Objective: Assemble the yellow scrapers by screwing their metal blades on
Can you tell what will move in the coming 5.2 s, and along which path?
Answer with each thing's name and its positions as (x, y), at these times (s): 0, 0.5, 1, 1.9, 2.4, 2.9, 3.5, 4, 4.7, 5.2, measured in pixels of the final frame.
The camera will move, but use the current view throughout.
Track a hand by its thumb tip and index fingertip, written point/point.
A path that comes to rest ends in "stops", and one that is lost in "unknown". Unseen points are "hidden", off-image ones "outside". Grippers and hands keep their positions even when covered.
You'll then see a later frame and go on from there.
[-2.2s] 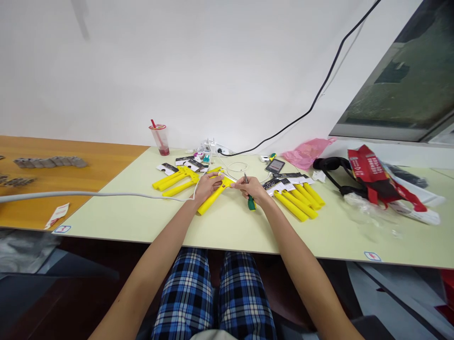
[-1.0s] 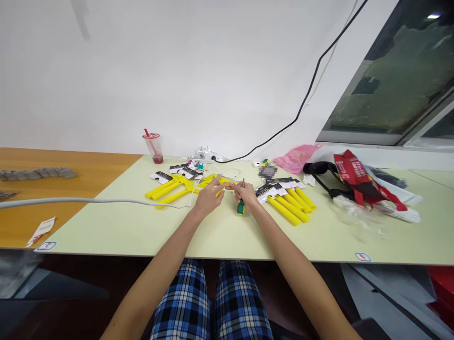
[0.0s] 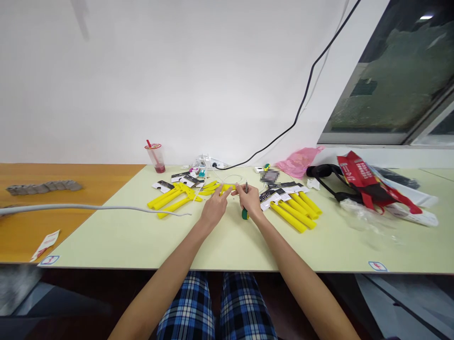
yellow T-shaped scraper: (225, 191) (218, 198) (207, 193) (200, 195) (207, 198) (208, 200) stops
green and yellow screwdriver: (245, 211) (245, 209) (245, 211) (242, 194) (247, 181) (246, 180) (246, 181) (246, 181) (247, 181) (242, 181)
thin metal scraper blade: (231, 194) (231, 192) (224, 194) (218, 191) (220, 173) (218, 168) (219, 169) (217, 168) stops
left hand: (224, 198)/(232, 189) (223, 188)/(221, 178) (209, 182)/(204, 174) (203, 182)/(201, 172) (212, 188)/(209, 177) (213, 190)/(211, 178) stops
right hand: (234, 181)/(235, 191) (236, 181)/(236, 188) (239, 182)/(240, 191) (225, 197)/(227, 188) (221, 177)/(234, 168) (220, 176)/(233, 165) (219, 178)/(233, 166) (219, 176)/(234, 165) (217, 171)/(234, 166) (218, 174)/(228, 170)

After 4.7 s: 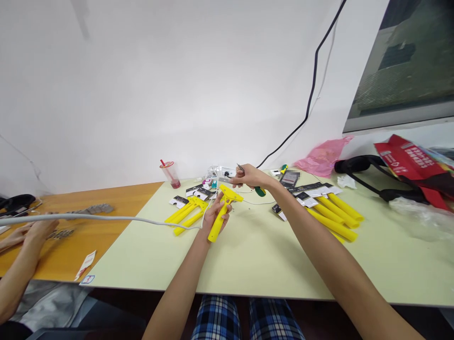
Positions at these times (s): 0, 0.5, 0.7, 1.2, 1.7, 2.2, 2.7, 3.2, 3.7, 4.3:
green and yellow screwdriver: (258, 190) (254, 191) (253, 191) (253, 192) (253, 191) (255, 183) (259, 181) (258, 188) stops
thin metal scraper blade: (225, 179) (223, 179) (222, 179) (222, 181) (224, 181) (229, 172) (235, 163) (225, 178) stops
right hand: (225, 184)/(242, 175) (227, 185)/(237, 180) (228, 184)/(236, 181) (225, 185)/(237, 179) (225, 188)/(238, 178) (231, 169)/(250, 163) (230, 167)/(252, 159) (228, 186)/(240, 172) stops

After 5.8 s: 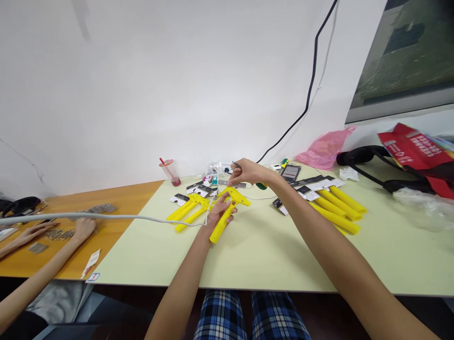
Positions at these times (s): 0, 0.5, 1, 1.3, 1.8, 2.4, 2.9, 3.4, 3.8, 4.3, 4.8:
yellow T-shaped scraper: (226, 215) (223, 216) (216, 212) (217, 214) (220, 216) (222, 216) (223, 215) (224, 215) (224, 215) (219, 210) (218, 213)
green and yellow screwdriver: (260, 184) (253, 189) (251, 190) (250, 190) (255, 191) (255, 191) (257, 191) (256, 189) (255, 190) stops
left hand: (231, 202)/(230, 193) (228, 193)/(226, 194) (218, 192)/(220, 190) (221, 190)/(221, 190) (224, 192)/(224, 193) (226, 193)/(224, 194) (228, 195)/(223, 195) (230, 195)/(224, 196) (229, 196)/(224, 195) (221, 193)/(214, 195) (224, 196)/(220, 196)
right hand: (229, 186)/(240, 170) (227, 186)/(236, 175) (222, 183)/(234, 174) (221, 185)/(234, 176) (223, 189)/(236, 179) (223, 191)/(236, 182) (225, 191)/(233, 185) (227, 193)/(237, 179) (225, 192)/(237, 178) (223, 174)/(233, 181) (225, 186)/(227, 185)

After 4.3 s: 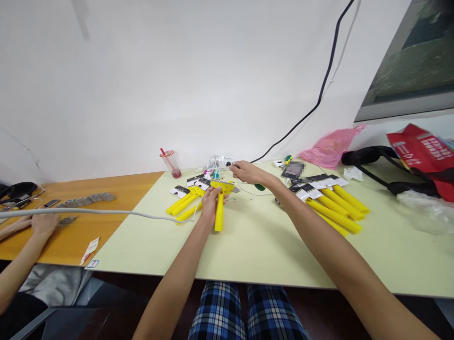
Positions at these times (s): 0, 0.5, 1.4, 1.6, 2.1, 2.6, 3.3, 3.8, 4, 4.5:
yellow T-shaped scraper: (220, 204) (219, 206) (223, 211) (223, 211) (223, 212) (222, 212) (213, 204) (205, 200) stops
green and yellow screwdriver: (258, 186) (256, 188) (252, 193) (252, 194) (251, 196) (249, 195) (249, 193) hidden hidden hidden
thin metal scraper blade: (224, 180) (225, 182) (224, 190) (226, 191) (227, 190) (230, 189) (225, 183) (216, 196) hidden hidden
left hand: (222, 187)/(215, 189) (226, 190)/(222, 189) (231, 194)/(225, 194) (231, 194)/(225, 194) (232, 195)/(226, 194) (230, 194)/(225, 194) (217, 185)/(213, 188) (207, 182)/(201, 185) stops
right hand: (226, 167)/(236, 175) (227, 180)/(229, 179) (225, 190)/(226, 190) (227, 191)/(228, 191) (225, 195)/(230, 186) (221, 189)/(229, 186) (219, 180)/(231, 180) (220, 203)/(221, 203) (221, 203)/(222, 204) (226, 205)/(225, 206)

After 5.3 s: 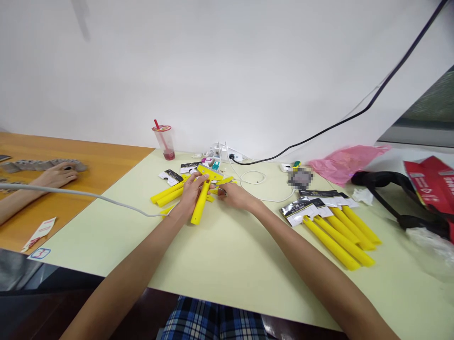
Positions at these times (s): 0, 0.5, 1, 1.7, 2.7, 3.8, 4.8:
yellow T-shaped scraper: (203, 195) (204, 196) (203, 196) (209, 204) (211, 206) (209, 204) (210, 196)
green and yellow screwdriver: hidden hidden hidden (237, 181) (259, 199) (255, 199) (252, 195)
left hand: (211, 174)/(203, 176) (212, 175)/(205, 175) (213, 176)/(205, 176) (221, 183)/(213, 182) (225, 186)/(218, 184) (222, 183)/(215, 183) (220, 177)/(214, 175)
right hand: (221, 196)/(220, 197) (218, 197)/(218, 196) (223, 205)/(225, 207) (226, 186)/(227, 187) (229, 192)/(233, 187) (223, 190)/(228, 187) (221, 181)/(228, 177)

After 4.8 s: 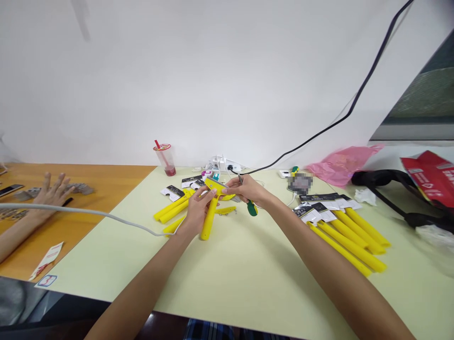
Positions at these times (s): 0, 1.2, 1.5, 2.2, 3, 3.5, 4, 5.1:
yellow T-shaped scraper: (211, 210) (210, 211) (215, 209) (213, 204) (212, 183) (204, 184) (206, 190) (221, 214)
green and yellow screwdriver: (250, 205) (250, 209) (251, 206) (250, 205) (250, 203) hidden hidden (256, 180)
thin metal scraper blade: hidden (216, 184) (217, 183) (215, 179) (214, 167) (203, 172) (200, 179) (227, 188)
left hand: (218, 190)/(213, 188) (214, 188)/(212, 189) (213, 189)/(208, 187) (214, 190)/(200, 177) (221, 198)/(216, 178) (216, 199)/(209, 181) unknown
right hand: (219, 194)/(227, 189) (216, 195)/(225, 196) (219, 190)/(225, 192) (217, 188)/(225, 190) (215, 174)/(223, 180) (206, 180)/(210, 186) (202, 190)/(200, 192) (249, 156)/(241, 155)

